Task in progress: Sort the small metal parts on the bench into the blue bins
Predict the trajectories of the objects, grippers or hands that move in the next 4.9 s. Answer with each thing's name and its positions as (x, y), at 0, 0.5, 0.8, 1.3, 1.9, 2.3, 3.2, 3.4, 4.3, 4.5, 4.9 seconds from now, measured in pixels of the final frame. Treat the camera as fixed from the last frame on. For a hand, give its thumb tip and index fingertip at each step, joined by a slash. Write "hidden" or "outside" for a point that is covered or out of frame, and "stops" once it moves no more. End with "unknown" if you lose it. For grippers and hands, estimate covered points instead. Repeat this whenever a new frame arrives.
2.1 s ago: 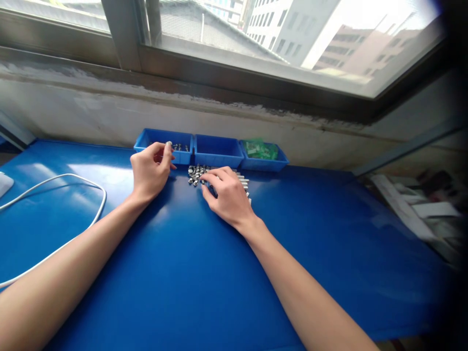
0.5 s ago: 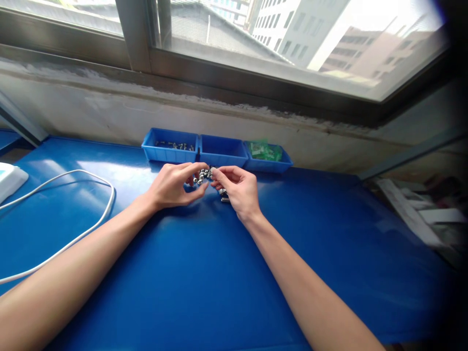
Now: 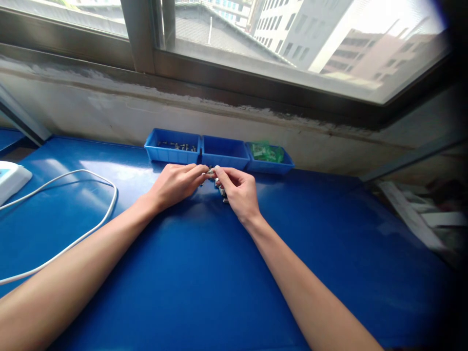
small silver metal part: (211, 173) (176, 145) hidden hidden hidden hidden hidden hidden hidden hidden hidden
small silver metal part: hidden hidden (204, 186) (218, 175) (213, 174) (210, 171) (177, 145) hidden hidden hidden hidden
small silver metal part: hidden hidden hidden hidden hidden hidden hidden (204, 185) (226, 167) (219, 171) (213, 174)
left hand: (207, 176)/(207, 173) (177, 143)/(173, 151) (188, 151)/(186, 148) (202, 176)/(205, 169) (210, 182)/(209, 176) (206, 176)/(205, 173) (181, 146)/(182, 149) (189, 153)/(189, 154) (208, 181)/(210, 167) (209, 181)/(210, 168) (208, 181)/(210, 176)
right hand: (215, 168)/(211, 172) (204, 190)/(196, 187) (208, 188)/(199, 188) (218, 174)/(224, 171) (214, 173)/(217, 171) (223, 168)/(218, 168) (199, 190)/(196, 179) (205, 188)/(201, 187) (229, 166)/(228, 163) (222, 170)/(222, 167) (214, 175)/(215, 172)

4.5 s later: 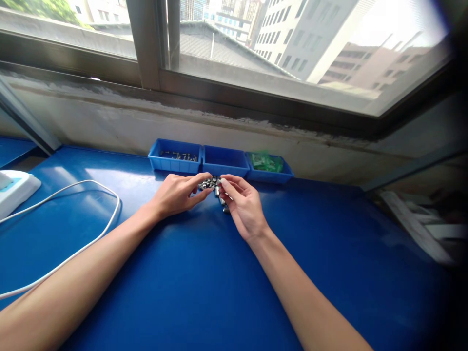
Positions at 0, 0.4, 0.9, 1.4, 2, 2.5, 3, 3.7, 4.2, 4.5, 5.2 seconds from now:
small silver metal part: (219, 181) (213, 184) (182, 154) (179, 154) hidden hidden hidden hidden hidden hidden hidden
small silver metal part: hidden hidden hidden hidden hidden (204, 196) (204, 187) (220, 181) (213, 182) (211, 184) hidden
left hand: (210, 191)/(211, 178) (208, 190)/(210, 186) (187, 158)/(186, 161) (185, 155)/(185, 160) (193, 163)/(192, 164) (195, 166)/(194, 169) (202, 177)/(201, 176) (202, 185)/(207, 179) (211, 194)/(211, 184) (208, 190)/(208, 186) (186, 161)/(186, 157)
right hand: (222, 181)/(222, 177) (214, 185)/(215, 182) (213, 194)/(207, 190) (206, 198)/(201, 187) (204, 198)/(201, 187) (205, 198)/(201, 194) (212, 191)/(203, 189) (220, 182)/(224, 178) (214, 182)/(215, 183) (213, 182)/(211, 183) (204, 194)/(202, 186)

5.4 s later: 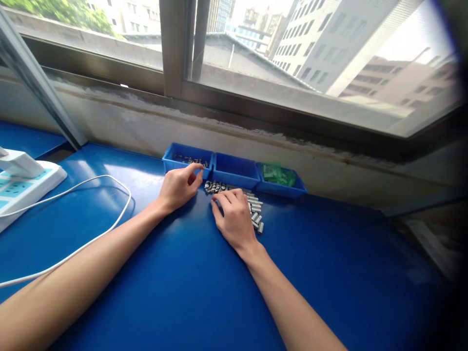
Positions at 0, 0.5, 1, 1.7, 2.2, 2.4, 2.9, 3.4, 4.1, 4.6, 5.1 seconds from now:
small silver metal part: (213, 198) (238, 187) (223, 190) (195, 162) hidden hidden hidden hidden hidden hidden hidden
small silver metal part: hidden hidden hidden hidden hidden (214, 198) (224, 189) (234, 186) (221, 188) (195, 159) hidden
left hand: (201, 173)/(203, 169) (208, 187)/(213, 182) (215, 197)/(219, 184) (199, 165)/(192, 166) (202, 169)/(199, 166) (208, 179)/(207, 179) (209, 186)/(209, 185) (214, 196)/(217, 187) (215, 193)/(216, 189) (195, 164)/(196, 159) (204, 176)/(208, 172)
right hand: (214, 202)/(211, 199) (240, 185)/(239, 187) (226, 194)/(226, 190) (231, 196)/(224, 188) (218, 202)/(212, 196) (216, 203)/(211, 194) (227, 194)/(228, 184) (235, 188)/(238, 180) (227, 194)/(226, 185) (213, 204)/(209, 189) (208, 206)/(205, 193)

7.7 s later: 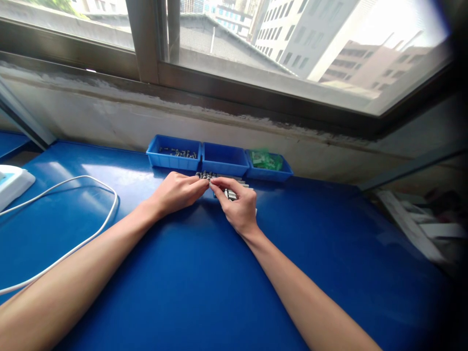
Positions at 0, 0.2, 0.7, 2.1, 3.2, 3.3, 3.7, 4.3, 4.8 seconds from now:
small silver metal part: (210, 181) (209, 183) (206, 178) (221, 177) (207, 185) (205, 183) (208, 185) (213, 190) (207, 182)
left hand: (204, 186)/(204, 187) (206, 187)/(206, 184) (204, 179)/(195, 183) (202, 180)/(201, 179) (204, 191)/(200, 192) (202, 189)/(201, 190) (199, 181)/(200, 181) (202, 185)/(205, 181) (204, 185)/(205, 183)
right hand: (213, 186)/(211, 182) (212, 186)/(212, 180) (212, 187)/(207, 174) (222, 177)/(221, 181) (209, 187)/(207, 187) (211, 187)/(207, 185) (213, 202)/(213, 201) (216, 194)/(217, 195) (211, 184)/(209, 183)

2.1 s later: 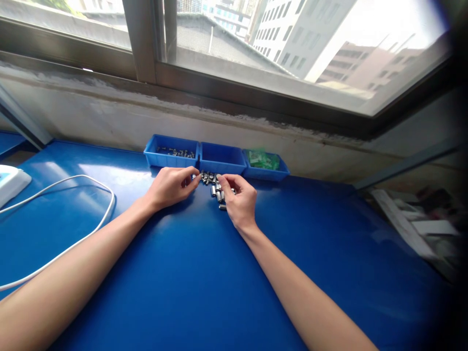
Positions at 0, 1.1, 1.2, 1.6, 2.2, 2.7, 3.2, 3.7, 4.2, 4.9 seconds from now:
small silver metal part: (219, 176) (205, 184) (203, 182) (206, 185) (210, 189) (205, 181) (173, 147) hidden hidden hidden
small silver metal part: hidden hidden hidden hidden hidden hidden hidden hidden (213, 200) (213, 189)
left hand: (200, 179)/(199, 178) (201, 190)/(198, 191) (200, 188)/(199, 189) (197, 181)/(198, 181) (200, 185)/(203, 180) (202, 184)/(203, 183) (176, 147)/(178, 161) (191, 162)/(190, 166) (193, 175)/(198, 174) (195, 180)/(203, 175)
right hand: (219, 176)/(219, 180) (207, 186)/(205, 186) (209, 186)/(205, 184) (210, 201)/(211, 200) (214, 194)/(215, 194) (209, 183)/(207, 183) (210, 190)/(206, 181) (201, 196)/(198, 181) (206, 198)/(204, 190) (216, 190)/(217, 191)

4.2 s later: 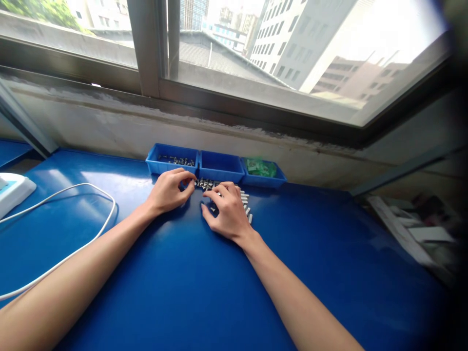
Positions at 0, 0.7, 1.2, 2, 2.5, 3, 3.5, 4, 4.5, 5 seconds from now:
small silver metal part: (212, 207) (212, 195) (207, 195) (175, 158) hidden hidden hidden hidden hidden hidden
small silver metal part: hidden hidden hidden hidden hidden hidden (199, 170) (194, 163) (181, 161) hidden
left hand: (193, 182)/(197, 181) (195, 187)/(202, 182) (205, 197)/(209, 190) (178, 160)/(176, 159) (192, 173)/(191, 167) (200, 191)/(207, 188) (200, 170)/(195, 181) (196, 163)/(188, 174) (191, 163)/(188, 158) (203, 206)/(202, 199)
right hand: (205, 204)/(203, 197) (215, 197)/(216, 198) (212, 198)/(212, 198) (213, 194)/(209, 187) (208, 196)/(211, 184) (214, 197)/(207, 185) (213, 195)/(207, 189) (209, 199)/(202, 193) (200, 209)/(192, 200) (216, 190)/(211, 192)

